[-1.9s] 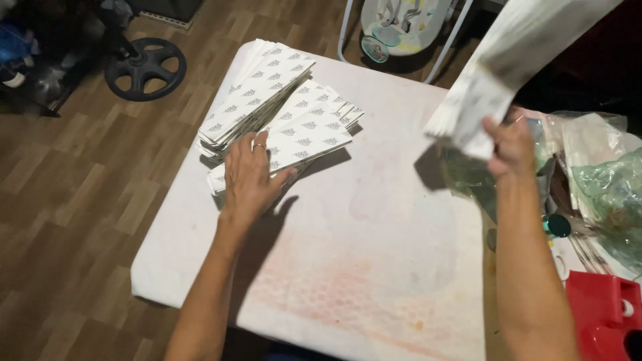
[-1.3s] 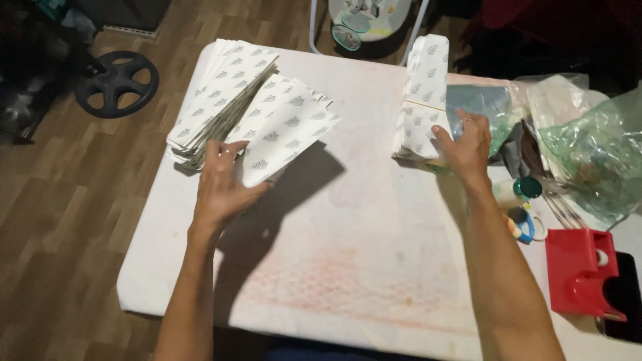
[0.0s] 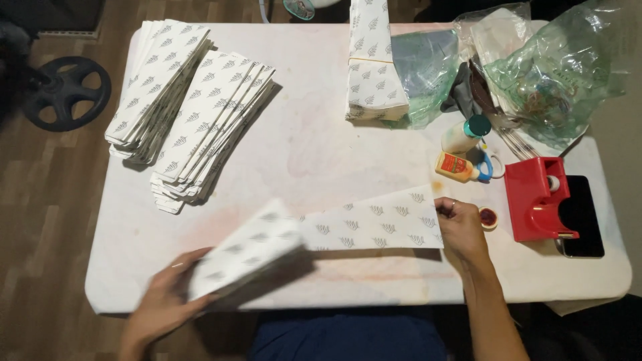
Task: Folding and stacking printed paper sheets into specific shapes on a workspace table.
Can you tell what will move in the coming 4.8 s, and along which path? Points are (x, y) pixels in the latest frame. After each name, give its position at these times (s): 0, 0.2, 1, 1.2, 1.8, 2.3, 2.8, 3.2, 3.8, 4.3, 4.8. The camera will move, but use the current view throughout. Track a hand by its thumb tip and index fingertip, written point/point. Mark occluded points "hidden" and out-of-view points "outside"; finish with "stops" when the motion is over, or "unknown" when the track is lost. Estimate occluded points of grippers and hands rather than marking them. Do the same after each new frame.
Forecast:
nested leaf-print paper sleeves: (249, 251) (202, 250) (340, 246) (209, 276) (343, 217) (361, 227) (261, 211) (183, 199) (367, 223) (358, 226) (355, 227)
folded leaf-print paper sleeve: (373, 223) (348, 215) (348, 215) hidden hidden hidden hidden hidden hidden hidden hidden
folded leaf-print paper sleeve: hidden hidden hidden (346, 224) (317, 224) (293, 223) (293, 223) hidden hidden hidden hidden
folded leaf-print paper sleeve: hidden hidden hidden hidden (486, 227) (499, 227) (461, 233) (351, 237) (386, 256) hidden hidden
left hand: (216, 296)/(211, 252) (177, 313)/(156, 264) (271, 293)/(276, 244) (173, 321)/(168, 277) (307, 259)/(314, 199) (411, 230)/(420, 164) (375, 208)/(414, 194) (170, 258)/(133, 199) (374, 262)/(359, 201) (335, 267)/(343, 203) (356, 254)/(348, 203)
right hand: (421, 214)/(420, 209) (434, 199)/(428, 195) (406, 234)/(408, 223) (425, 219)/(423, 214) (534, 227)/(530, 222) (535, 231)/(535, 222) (494, 227)/(498, 212) (422, 228)/(421, 226) (453, 217)/(452, 210) (392, 277)/(373, 205) (370, 254)/(367, 200)

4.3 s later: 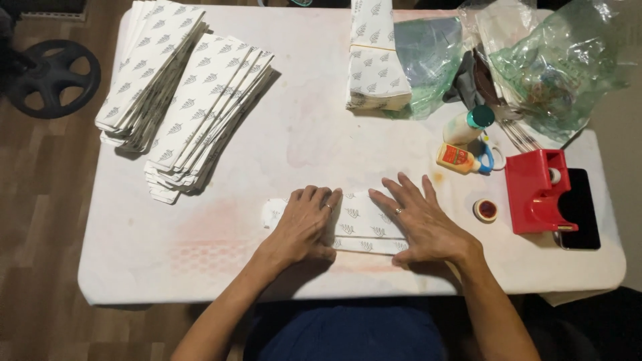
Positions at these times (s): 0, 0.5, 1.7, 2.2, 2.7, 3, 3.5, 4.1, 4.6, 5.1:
nested leaf-print paper sleeves: (201, 100) (201, 100) (257, 115) (353, 222) (272, 241) (207, 256) (327, 257) (218, 262) (320, 262) (197, 271)
folded leaf-print paper sleeve: hidden hidden hidden hidden (387, 222) (355, 209) (355, 209) hidden hidden hidden
left hand: (333, 256)/(341, 193) (355, 244)/(347, 193) (250, 169)/(211, 122) (309, 265)/(312, 220) (218, 287)/(225, 241) (164, 317)/(158, 264) (273, 291)/(286, 244) (178, 322)/(172, 269) (263, 293)/(279, 245) (162, 328)/(152, 281)
right hand: (391, 267)/(372, 195) (368, 243)/(366, 190) (417, 213)/(420, 184) (406, 210)/(410, 194) (422, 217)/(427, 204) (446, 203)/(449, 188) (397, 238)/(394, 225) (447, 209)/(446, 198) (392, 242)/(387, 228) (445, 212)/(451, 199)

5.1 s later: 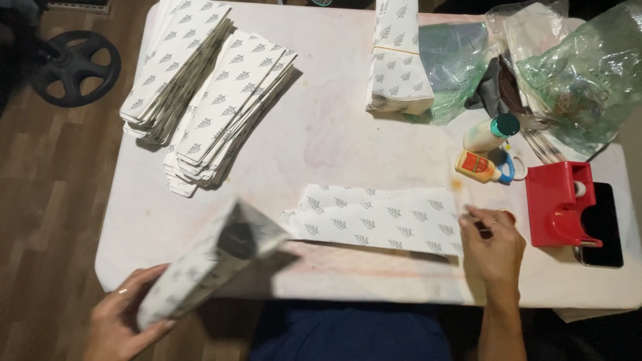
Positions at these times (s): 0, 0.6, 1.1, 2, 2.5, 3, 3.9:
nested leaf-print paper sleeves: (211, 263) (339, 267) (215, 257) (197, 253) (329, 267) (209, 264) (385, 216)
folded leaf-print paper sleeve: hidden hidden hidden (384, 228) (378, 210) hidden hidden
left hand: (175, 318)/(167, 270) (284, 292)/(300, 245) (178, 311)/(171, 262) (165, 309)/(160, 260) (281, 293)/(295, 246) (161, 305)/(158, 260) (355, 262)/(366, 191)
right hand: (463, 220)/(469, 207) (412, 245)/(411, 229) (465, 220)/(471, 206) (453, 229)/(451, 222) (398, 256)/(401, 245) (451, 238)/(457, 219) (442, 222)/(455, 187)

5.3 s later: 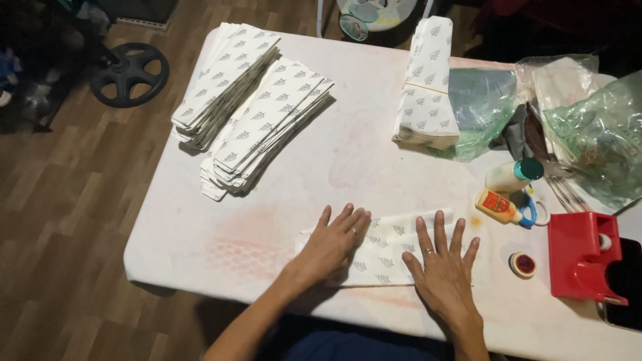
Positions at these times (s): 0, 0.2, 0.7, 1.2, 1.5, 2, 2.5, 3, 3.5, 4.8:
nested leaf-print paper sleeves: (269, 112) (269, 112) (276, 103) (299, 128) (385, 238) (335, 268) (295, 256) (346, 281) (277, 265) (340, 281)
folded leaf-print paper sleeve: hidden hidden hidden hidden hidden (431, 252) (408, 233) (408, 233) hidden hidden
left hand: (345, 251)/(368, 215) (313, 174)/(318, 156) (278, 139)/(233, 98) (290, 176)/(265, 131) (331, 275)/(340, 225) (286, 305)/(295, 246) (251, 308)/(262, 246) (294, 319)/(309, 258) (230, 314)/(242, 250) (291, 317)/(308, 256)
right hand: (406, 253)/(421, 219) (403, 244)/(421, 214) (448, 244)/(459, 225) (456, 237)/(460, 217) (430, 247)/(441, 215) (457, 260)/(456, 253) (454, 247)/(452, 241) (430, 273)/(429, 258) (464, 255)/(465, 242) (404, 277)/(408, 267)

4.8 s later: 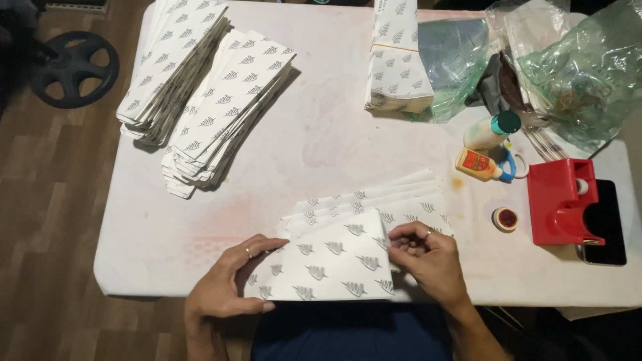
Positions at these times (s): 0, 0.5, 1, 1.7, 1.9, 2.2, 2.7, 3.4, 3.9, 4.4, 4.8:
nested leaf-print paper sleeves: (323, 263) (275, 264) (293, 273) (267, 268) (169, 258) (288, 264) (334, 268) (283, 268) (281, 266) (335, 268) (178, 260)
folded leaf-print paper sleeve: hidden (393, 235) (374, 204) (374, 204) hidden hidden hidden hidden hidden hidden hidden
folded leaf-print paper sleeve: hidden hidden hidden (374, 243) (366, 220) (387, 230) hidden hidden hidden hidden hidden
folded leaf-print paper sleeve: hidden hidden hidden hidden hidden hidden (406, 257) (379, 238) (372, 216) (372, 216) hidden
left hand: (276, 307)/(286, 244) (219, 314)/(222, 254) (234, 324)/(248, 254) (223, 320)/(227, 254) (134, 333)/(116, 270) (244, 317)/(248, 249) (286, 310)/(294, 246) (233, 319)/(238, 254) (237, 321)/(239, 253) (287, 306)/(295, 243) (141, 331)/(129, 270)
right hand: (388, 249)/(390, 238) (436, 234)/(436, 224) (403, 240)/(402, 223) (417, 231)/(418, 223) (441, 223)/(441, 221) (441, 218)/(438, 214) (406, 242)/(406, 229) (401, 244)/(406, 228) (466, 220)/(471, 213) (410, 247)/(404, 235) (451, 225)/(454, 218)

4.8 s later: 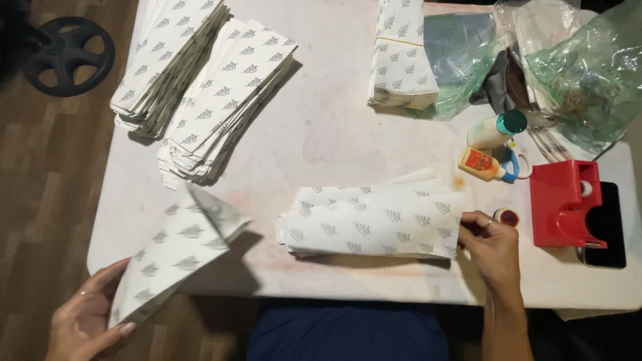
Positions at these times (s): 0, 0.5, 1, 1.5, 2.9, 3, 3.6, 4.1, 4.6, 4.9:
nested leaf-print paper sleeves: (176, 256) (336, 270) (274, 263) (275, 265) (228, 259) (282, 265) (216, 249) (369, 197) (374, 225) (373, 213)
folded leaf-print paper sleeve: (373, 227) (380, 215) hidden hidden hidden hidden hidden hidden hidden hidden
folded leaf-print paper sleeve: hidden hidden (395, 239) (385, 217) hidden hidden hidden hidden hidden hidden
folded leaf-print paper sleeve: hidden hidden hidden hidden hidden hidden (388, 225) (415, 229) hidden hidden
left hand: (137, 327)/(125, 265) (285, 313)/(299, 246) (231, 310)/(233, 250) (232, 318)/(241, 251) (175, 328)/(176, 260) (225, 318)/(234, 252) (168, 307)/(162, 245) (349, 263)/(352, 199) (354, 285)/(369, 186) (338, 248)/(357, 183)
right hand: (453, 226)/(456, 218) (401, 250)/(401, 242) (443, 230)/(444, 220) (437, 228)/(440, 219) (475, 207)/(468, 197) (458, 217)/(454, 213) (467, 222)/(463, 219) (461, 213)/(460, 203) (395, 288)/(381, 190) (419, 247)/(382, 183)

